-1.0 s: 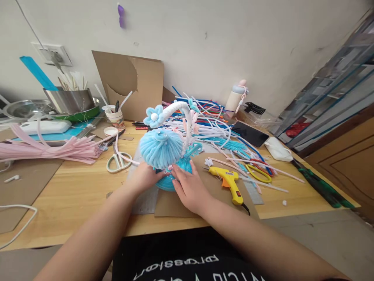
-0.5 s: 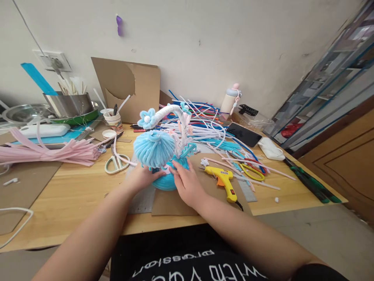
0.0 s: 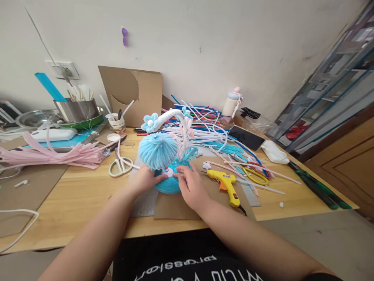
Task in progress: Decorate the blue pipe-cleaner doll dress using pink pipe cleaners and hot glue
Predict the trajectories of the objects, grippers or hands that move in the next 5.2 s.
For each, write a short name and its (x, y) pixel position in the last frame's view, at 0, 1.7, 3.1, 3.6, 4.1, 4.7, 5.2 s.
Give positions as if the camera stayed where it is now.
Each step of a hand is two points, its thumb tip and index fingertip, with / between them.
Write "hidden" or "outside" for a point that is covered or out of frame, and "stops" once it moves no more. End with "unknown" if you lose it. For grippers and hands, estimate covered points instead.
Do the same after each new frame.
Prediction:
pink pipe cleaner with coiled end: (132, 165) (131, 157) (128, 167) (128, 168) (125, 167) (116, 167) (117, 172)
left hand: (166, 174)/(165, 168) (161, 164)/(164, 155) (165, 174)/(164, 164) unknown
right hand: (182, 177)/(175, 171) (179, 179)/(172, 172) (176, 182)/(170, 172) (174, 184)/(166, 173) (187, 198)/(187, 179) (189, 176)/(182, 164) unknown

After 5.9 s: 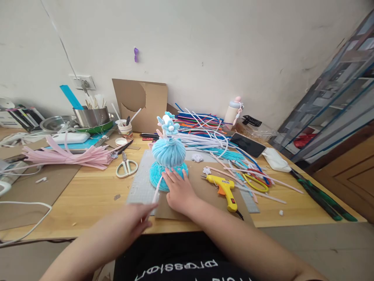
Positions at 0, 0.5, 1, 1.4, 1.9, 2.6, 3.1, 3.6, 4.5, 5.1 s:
blue pipe-cleaner lamp-shaped craft: (168, 156) (169, 157) (169, 156) (175, 157) stops
pink pipe cleaner with coiled end: (157, 192) (142, 207) (149, 212) (160, 216) (155, 215) (148, 203) (147, 206) (147, 207) (145, 202) (145, 202)
yellow hot glue gun: (224, 187) (224, 187) (224, 187) (224, 187) (224, 187) (223, 184) (232, 176) (229, 180) (220, 185) (223, 188)
left hand: (152, 221)/(161, 210) (151, 173)/(156, 167) (156, 187)/(162, 168) (161, 194)/(162, 174) (172, 191)/(176, 173) (169, 183)/(173, 175) (165, 179)/(173, 173) (167, 179)/(173, 176) (275, 261)/(284, 260) (293, 263)/(280, 263)
right hand: (169, 193)/(163, 173) (168, 193)/(162, 174) (166, 191)/(162, 174) (175, 193)/(165, 177) (185, 197)/(175, 184) (225, 194)/(231, 198) (227, 184)/(224, 183) (218, 183)/(219, 184) (215, 191)/(217, 187) (218, 194)/(218, 188)

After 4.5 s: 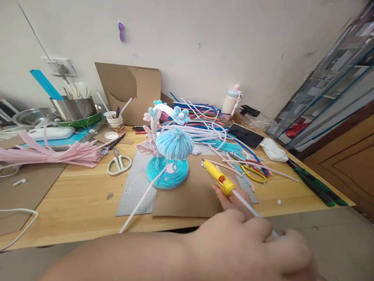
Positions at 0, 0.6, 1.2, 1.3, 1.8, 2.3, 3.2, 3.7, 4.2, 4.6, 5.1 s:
pink pipe cleaner with coiled end: (141, 201) (141, 201) (141, 201) (141, 201) (141, 204) (142, 206) (143, 215) (143, 215) (144, 212) stops
yellow hot glue gun: (220, 180) (224, 183) (225, 183) (227, 183) (196, 175) (181, 172) (179, 175) (185, 178) (191, 176) (193, 172) (192, 171)
left hand: (287, 264)/(295, 261) (310, 269)/(293, 266) (302, 275)/(286, 271) (271, 272)/(258, 275) (157, 164)/(162, 166) (164, 169)/(168, 167) stops
right hand: (215, 186)/(216, 181) (218, 189)/(218, 182) (217, 188)/(217, 184) (216, 188)/(215, 184) (193, 180)/(196, 187) (179, 176)/(181, 175) (178, 180)/(181, 179) (184, 182)/(186, 182) (189, 181)/(191, 181) (190, 177)/(192, 176) (190, 176)/(193, 176)

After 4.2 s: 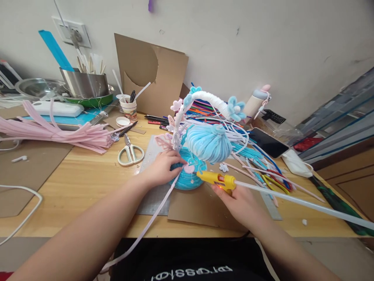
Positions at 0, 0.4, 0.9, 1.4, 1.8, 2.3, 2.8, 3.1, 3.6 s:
pink pipe cleaner with coiled end: (158, 211) (158, 210) (158, 211) (157, 211) (159, 211) (168, 217) (233, 204) (204, 213) (228, 211)
yellow hot glue gun: (218, 180) (219, 175) (218, 174) (233, 180) (240, 188) (245, 188) stops
right hand: (214, 184)/(212, 183) (214, 180)/(213, 179) (214, 178)/(213, 179) (226, 181)/(224, 189) (243, 185)/(253, 200) (181, 195)/(175, 196) (198, 189)/(191, 188) (198, 188)/(190, 187) (207, 181)/(195, 177)

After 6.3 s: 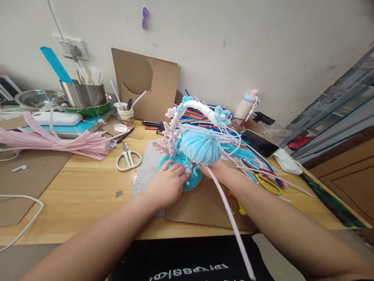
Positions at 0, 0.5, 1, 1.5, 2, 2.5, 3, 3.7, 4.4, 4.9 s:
pink pipe cleaner with coiled end: (227, 206) (194, 168) (193, 169) (188, 172) (190, 171) (188, 173) (192, 171) stops
left hand: (182, 182)/(191, 176) (183, 182)/(190, 177) (183, 180)/(190, 176) (178, 173)/(185, 173) (182, 180)/(190, 173) (184, 176)/(188, 178) (183, 176)/(188, 177) (184, 176)/(190, 175) (240, 221)/(233, 203) (224, 198)/(224, 214)

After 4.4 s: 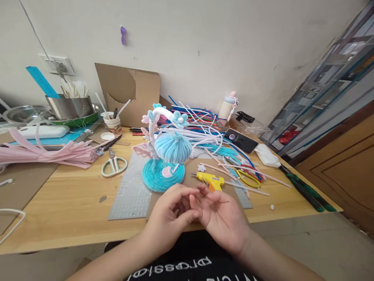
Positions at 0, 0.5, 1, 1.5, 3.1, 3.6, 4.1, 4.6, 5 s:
yellow hot glue gun: (213, 181) (213, 181) (211, 182) (217, 183) hidden hidden (185, 165) (185, 167) (193, 168)
left hand: (201, 213)/(198, 197) (192, 194)/(194, 208) (162, 184)/(166, 178) (172, 184)/(174, 174) (175, 193)/(172, 175) (174, 193)/(172, 175) (173, 192)/(173, 176) stops
right hand: (206, 197)/(205, 187) (198, 202)/(201, 193) (212, 183)/(216, 192) (218, 192)/(223, 197) unknown

